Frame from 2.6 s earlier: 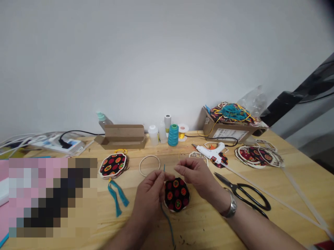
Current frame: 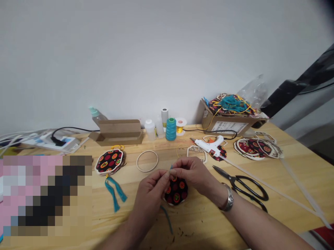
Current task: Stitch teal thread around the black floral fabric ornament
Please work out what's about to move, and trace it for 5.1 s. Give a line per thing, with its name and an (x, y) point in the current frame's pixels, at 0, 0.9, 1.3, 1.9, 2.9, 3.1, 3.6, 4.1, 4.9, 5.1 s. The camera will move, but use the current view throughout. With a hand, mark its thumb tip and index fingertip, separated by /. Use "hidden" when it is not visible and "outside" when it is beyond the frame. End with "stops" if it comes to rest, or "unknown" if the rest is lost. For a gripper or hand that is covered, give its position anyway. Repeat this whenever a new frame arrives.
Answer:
teal thread bundle: (162, 208) (164, 208) (165, 204) (179, 161) (167, 185) (167, 188) (166, 206) (160, 207) stops
left hand: (170, 174)/(173, 181) (172, 175)/(175, 185) (173, 175)/(175, 184) (166, 171)/(168, 167) (170, 172)/(176, 178) (168, 171)/(171, 174) (168, 171)/(171, 175) (170, 171)/(172, 177) (173, 175)/(172, 189) (173, 174)/(172, 188)
right hand: (170, 172)/(172, 173) (172, 172)/(174, 174) (177, 164)/(179, 167) (204, 141)/(205, 146) (170, 207)/(171, 212) (169, 220)/(172, 224) outside (170, 189)/(175, 204) (171, 171)/(172, 178) (171, 172)/(172, 177)

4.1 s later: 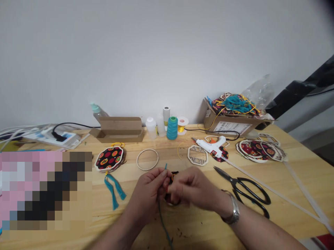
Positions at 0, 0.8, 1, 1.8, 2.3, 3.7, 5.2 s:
black scissors: (241, 187) (241, 187) (241, 187) (237, 185) (239, 186) (200, 187) (195, 185)
left hand: (170, 171)/(172, 177) (173, 174)/(172, 189) (174, 174)/(172, 188) (170, 171)/(173, 176) (167, 170)/(170, 173) (164, 165)/(165, 167) (173, 173)/(175, 174)
right hand: (170, 190)/(175, 205) (171, 171)/(172, 177) (171, 171)/(173, 176) (242, 186)/(234, 185) (244, 192)/(240, 185) (194, 189)/(195, 202) (189, 191)/(195, 199)

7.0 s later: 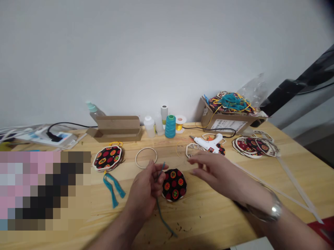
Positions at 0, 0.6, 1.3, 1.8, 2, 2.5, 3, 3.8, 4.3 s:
left hand: (155, 160)/(167, 167) (159, 161)/(172, 172) (173, 171)/(174, 179) (163, 164)/(165, 167) (163, 164)/(165, 166) (163, 164)/(165, 167) (164, 164)/(165, 167) (166, 166)/(169, 172) (166, 166)/(171, 170)
right hand: (193, 171)/(188, 164) (167, 172)/(166, 169) (170, 167)/(172, 171) (178, 164)/(177, 167) (175, 172)/(173, 171) (172, 171)/(173, 172) (174, 165)/(175, 167) (170, 169)/(169, 174) (170, 171)/(169, 175)

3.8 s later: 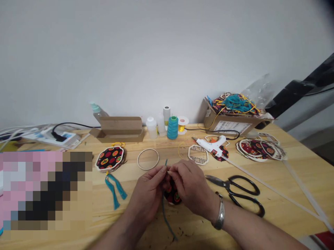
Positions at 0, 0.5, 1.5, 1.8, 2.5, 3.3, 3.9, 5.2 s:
teal thread bundle: (163, 201) (163, 202) (162, 201) (163, 202) (163, 203) (177, 166) (175, 163) (167, 201)
left hand: (168, 168)/(172, 174) (168, 168)/(173, 172) (170, 168)/(172, 171) (171, 169)/(174, 170) (174, 173)/(177, 176) (173, 172)/(176, 175) (173, 173)/(181, 180) (170, 169)/(172, 171)
right hand: (173, 171)/(171, 176) (172, 173)/(172, 177) (172, 176)/(170, 177) (174, 166)/(172, 163) (172, 172)/(170, 168) (192, 152)/(193, 156) (189, 156)/(189, 160) (174, 245)/outside

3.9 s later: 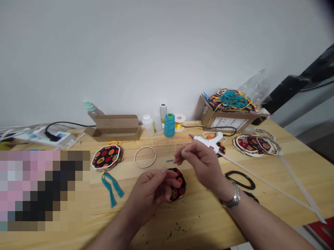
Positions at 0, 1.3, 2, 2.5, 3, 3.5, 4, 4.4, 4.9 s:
teal thread bundle: (171, 160) (163, 198) (161, 210) (158, 203) (154, 197) (153, 198) (150, 198) (151, 200) (153, 205)
left hand: (169, 170)/(177, 176) (166, 166)/(169, 168) (171, 172)/(171, 186) (169, 168)/(168, 182) (164, 165)/(164, 176) (160, 162)/(163, 166) (159, 163)/(162, 167) (160, 165)/(162, 169) (162, 168)/(164, 174)
right hand: (184, 153)/(184, 157) (170, 240)/(168, 246) (166, 167)/(166, 172) (167, 165)/(169, 171) (180, 128)/(164, 145) (177, 104)/(160, 115) (186, 88)/(168, 98) (197, 65)/(174, 74) outside/(190, 8)

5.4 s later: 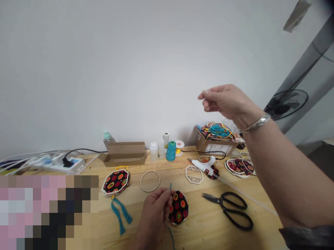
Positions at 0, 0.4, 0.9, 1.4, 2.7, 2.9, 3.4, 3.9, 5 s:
teal thread bundle: (168, 224) (167, 226) (170, 224) (169, 223) (172, 221) (172, 222) (171, 222) (171, 224) (174, 217)
black scissors: (226, 204) (226, 204) (223, 201) (204, 194) (196, 199) (196, 199) (205, 203) (228, 206) (229, 200)
left hand: (172, 189)/(174, 195) (172, 189)/(174, 194) (174, 189)/(175, 194) (173, 187)/(175, 192) (179, 191)/(183, 193) (179, 191)/(183, 193) (174, 188)/(176, 192) (164, 181)/(175, 186) (175, 188)/(181, 188)
right hand: (204, 93)/(201, 100) (208, 132)/(208, 130) (233, 210)/(224, 200) (201, 208)/(205, 204) (190, 211)/(196, 214) (190, 212)/(195, 214) (204, 219)/(212, 215) (234, 207)/(237, 210) (177, 186)/(180, 193)

